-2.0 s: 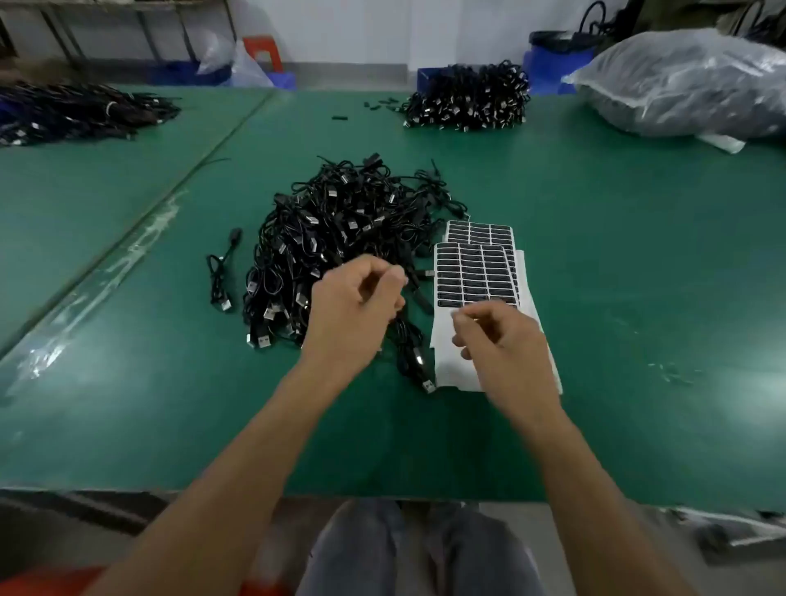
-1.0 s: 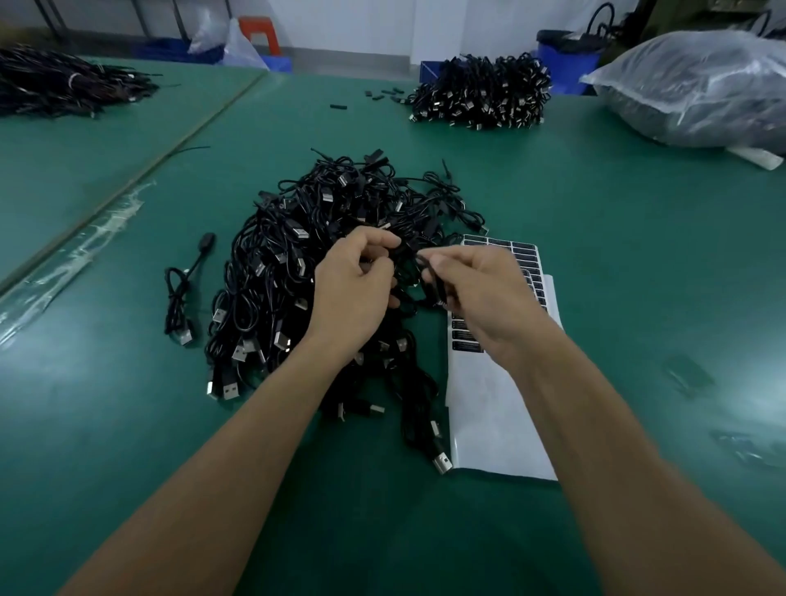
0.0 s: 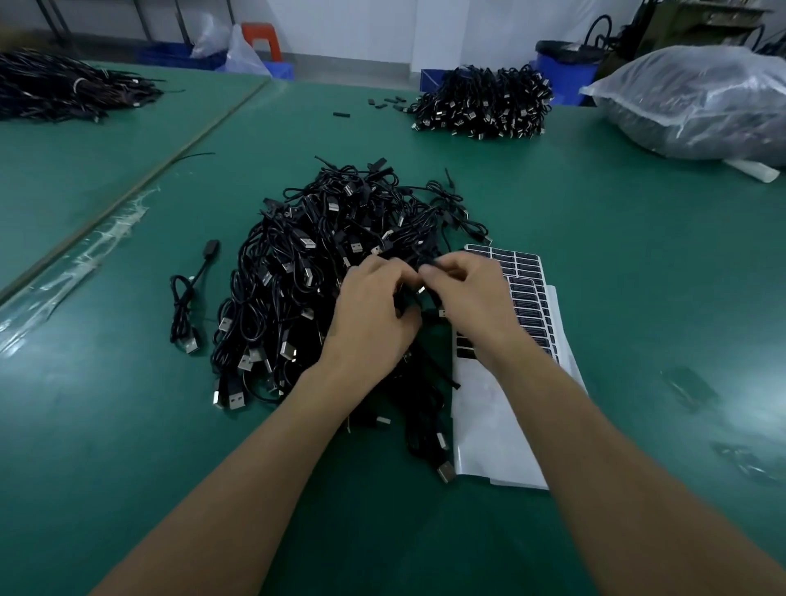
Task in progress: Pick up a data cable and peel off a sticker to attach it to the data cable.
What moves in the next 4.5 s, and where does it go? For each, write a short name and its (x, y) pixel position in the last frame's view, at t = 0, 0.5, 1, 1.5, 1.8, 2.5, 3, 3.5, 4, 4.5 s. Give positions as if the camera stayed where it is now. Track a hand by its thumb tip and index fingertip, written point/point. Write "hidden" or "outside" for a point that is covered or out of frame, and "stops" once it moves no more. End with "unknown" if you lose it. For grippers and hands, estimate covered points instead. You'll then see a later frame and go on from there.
black coiled USB data cable: (403, 299) (378, 252) (489, 282) (512, 319) (536, 315) (512, 325) (501, 292) (496, 293) (511, 300) (504, 296)
white sheet of black stickers: (506, 366) (506, 366) (506, 366) (506, 366) (506, 366) (515, 367) (525, 363) (515, 363) (520, 364) (522, 363)
black looped USB data cable: (429, 273) (425, 159) hidden hidden hidden hidden hidden hidden hidden hidden
left hand: (412, 302)/(417, 282) (364, 275)/(383, 274) (494, 275)/(475, 295) (512, 297)/(470, 327) (518, 314)/(523, 331) (496, 310)/(487, 338) (484, 295)/(480, 325) (527, 351)/(494, 318) (516, 354)/(506, 317) (543, 353)/(497, 319)
right hand: (420, 269)/(415, 276) (512, 144)/(494, 144) (502, 285)/(475, 271) (571, 306)/(567, 304) (586, 297)/(574, 305) (510, 359)/(543, 328) (526, 357)/(576, 380) (506, 343)/(529, 362) (538, 352)/(536, 365) (530, 345)/(523, 357)

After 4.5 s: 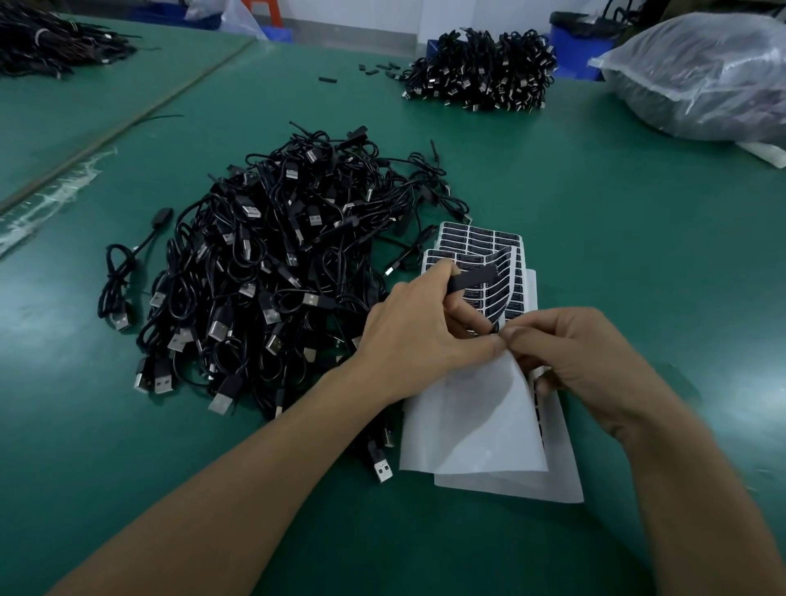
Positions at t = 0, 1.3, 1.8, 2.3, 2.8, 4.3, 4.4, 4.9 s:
black coiled USB data cable: (469, 279) (466, 277) (463, 276) (458, 270) (423, 246) (434, 253) (436, 253) (475, 277)
small black printed sticker: hidden hidden hidden (491, 324) (477, 310) (483, 291) (484, 292) (500, 269)
left hand: (507, 343)/(461, 304) (489, 328)/(444, 311) (490, 332)/(443, 309) (473, 319)/(439, 305) (463, 296)/(417, 285) (468, 310)/(424, 290) (468, 313)/(425, 292) (454, 278)/(455, 308)
right hand: (497, 334)/(488, 347) (486, 328)/(475, 347) (491, 323)/(484, 342) (498, 326)/(494, 347) (491, 306)/(504, 311) (488, 295)/(486, 298) (486, 298)/(485, 306) (497, 282)/(500, 285)

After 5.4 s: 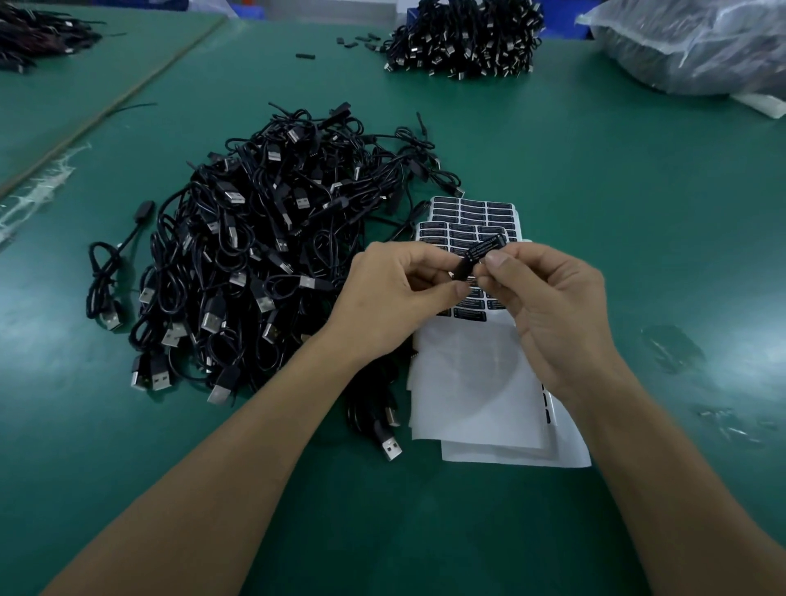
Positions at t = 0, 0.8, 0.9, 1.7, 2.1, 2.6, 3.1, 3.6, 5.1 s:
small black printed sticker: (486, 248) (473, 258) stops
left hand: (466, 289)/(471, 265) (451, 282)/(460, 264) stops
right hand: (484, 259)/(486, 260) (475, 263)/(472, 266) (475, 264)/(471, 268) (478, 261)/(474, 270) (479, 262)/(476, 271) (474, 259)/(470, 268) stops

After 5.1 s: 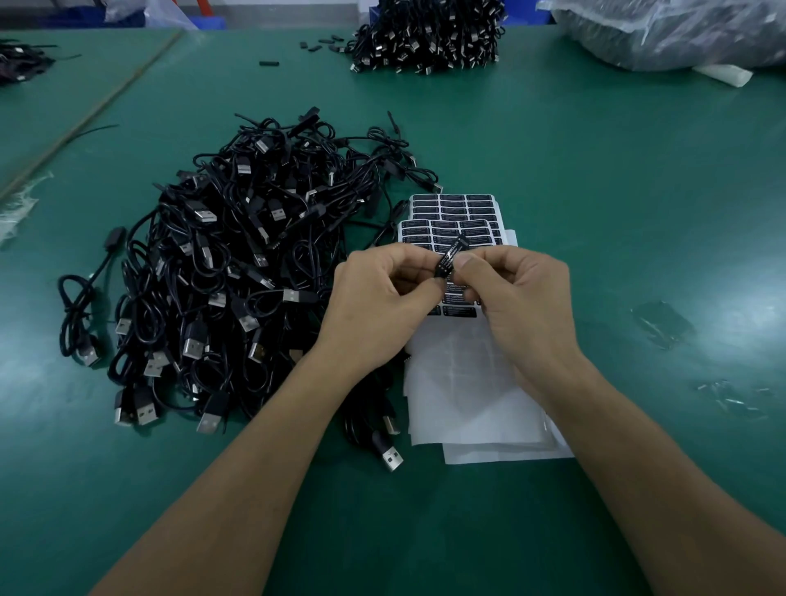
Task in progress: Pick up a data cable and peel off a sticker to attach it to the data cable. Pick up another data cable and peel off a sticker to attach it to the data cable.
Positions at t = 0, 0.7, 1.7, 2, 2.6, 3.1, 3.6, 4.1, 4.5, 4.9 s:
black coiled USB data cable: (446, 265) (448, 268) (456, 263) (426, 212) (371, 261) (411, 241) (587, 226) (572, 215) stops
black coiled USB data cable: hidden hidden hidden hidden hidden hidden hidden (395, 232) (400, 257) (374, 287)
white sheet of black stickers: (462, 327) (462, 327) (462, 327) (462, 327) (490, 319) stops
small black printed sticker: (453, 254) (457, 257) (436, 219) (429, 206) hidden hidden hidden hidden hidden hidden
left hand: (440, 281)/(448, 262) (443, 283)/(454, 266) (456, 269)/(455, 284) (425, 221)/(423, 244) (282, 111)/(289, 179) (331, 98)/(328, 139) (374, 228)/(378, 222) (368, 216)/(368, 219) (370, 261)/(375, 255) (310, 300)/(303, 316)
right hand: (455, 253)/(452, 269) (461, 257)/(458, 271) (463, 246)/(454, 251) (448, 251)/(452, 211) (373, 315)/(382, 248) (368, 259)/(371, 245) (599, 199)/(612, 174) (502, 217)/(508, 197) (420, 207)/(411, 227) (453, 230)/(433, 236)

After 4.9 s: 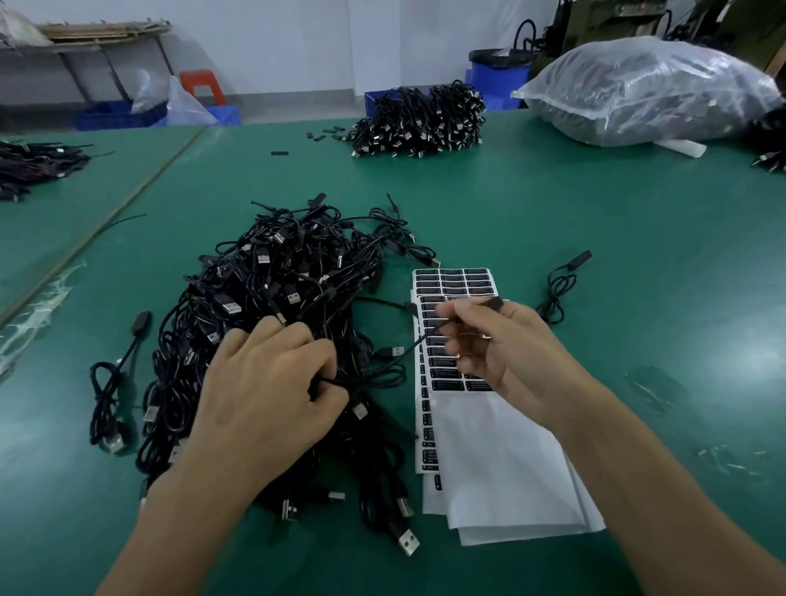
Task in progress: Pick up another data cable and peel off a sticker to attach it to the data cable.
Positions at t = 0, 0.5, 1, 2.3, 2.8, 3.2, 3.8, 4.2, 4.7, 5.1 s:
black coiled USB data cable: (383, 366) (466, 327) (463, 336) (442, 331) (444, 333) (444, 332) (448, 332) (438, 325) (392, 309) (391, 310)
white sheet of black stickers: (486, 399) (486, 399) (486, 399) (482, 401) (481, 388) (475, 386) (474, 388) (469, 391) (462, 400) (462, 400)
small black printed sticker: hidden hidden hidden hidden hidden hidden hidden (481, 358) (451, 356) (447, 358)
left hand: (326, 382)/(319, 397) (477, 335)/(474, 318) (447, 338)/(449, 373) (466, 390)/(437, 370) (469, 398)/(445, 366) (488, 384)/(445, 364) (476, 378)/(443, 367) (448, 370)/(428, 367) (440, 351)/(389, 349) (435, 355)/(389, 349)
right hand: (452, 309)/(435, 316) (467, 316)/(479, 320) (529, 307)/(526, 324) (479, 381)/(510, 344) (482, 364)/(510, 389) (474, 361)/(492, 389) (468, 362)/(488, 388) (478, 368)/(494, 379) (446, 355)/(470, 348) (450, 355)/(452, 352)

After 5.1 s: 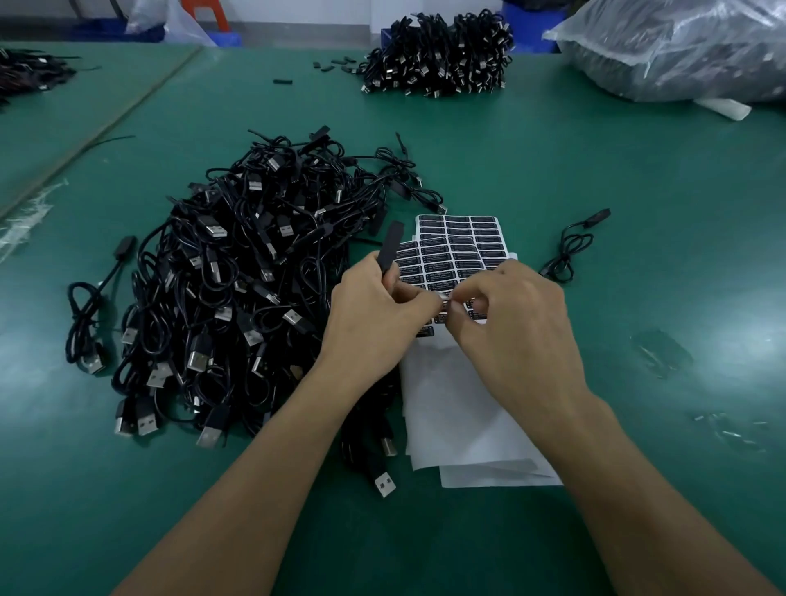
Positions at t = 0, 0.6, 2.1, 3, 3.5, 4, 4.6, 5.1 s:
black coiled USB data cable: (389, 247) (435, 255) (443, 283) stops
small black printed sticker: (446, 304) (462, 261) (449, 271) (450, 276) stops
left hand: (433, 300)/(384, 289) (420, 266)/(423, 304) (440, 300)/(463, 291) (445, 306)/(461, 297) (444, 306)/(460, 298) (442, 306)/(456, 298) stops
right hand: (448, 301)/(451, 300) (459, 274)/(464, 274) (451, 277)/(454, 277) (453, 281)/(455, 283) (455, 282)/(455, 286) stops

